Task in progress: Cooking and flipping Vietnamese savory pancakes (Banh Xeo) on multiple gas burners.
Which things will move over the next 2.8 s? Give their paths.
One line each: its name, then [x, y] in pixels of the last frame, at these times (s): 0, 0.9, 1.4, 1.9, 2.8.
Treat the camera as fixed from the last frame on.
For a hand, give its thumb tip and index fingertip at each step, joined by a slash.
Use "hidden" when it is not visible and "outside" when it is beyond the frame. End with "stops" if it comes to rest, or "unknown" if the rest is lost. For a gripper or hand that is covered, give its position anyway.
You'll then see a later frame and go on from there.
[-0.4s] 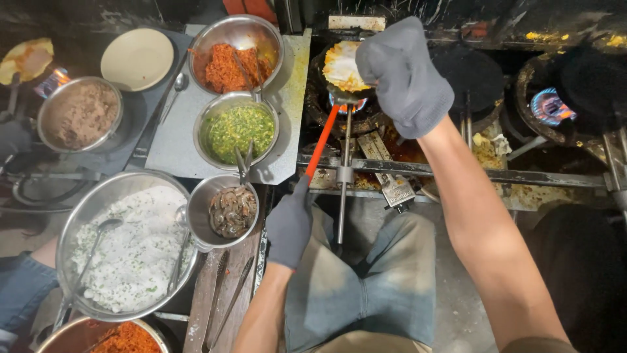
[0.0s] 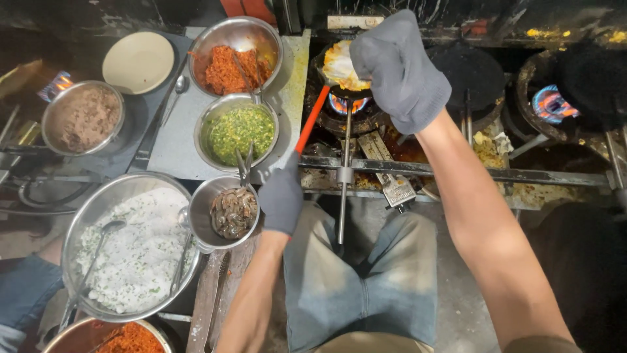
orange-handled spatula: [312, 118] [330, 104] [334, 101] [335, 100] [340, 87]
yellow and white pancake: [346, 66] [337, 65] [324, 61] [336, 61] [334, 54]
left hand: [289, 176]/[292, 153] [314, 146]/[313, 138] [328, 142]/[325, 135] [323, 133]/[320, 125] [338, 123]/[333, 117]
right hand: [366, 55]/[380, 74] [344, 55]/[358, 69] [332, 49]/[351, 59] [353, 41]/[362, 57] [347, 48]/[360, 58]

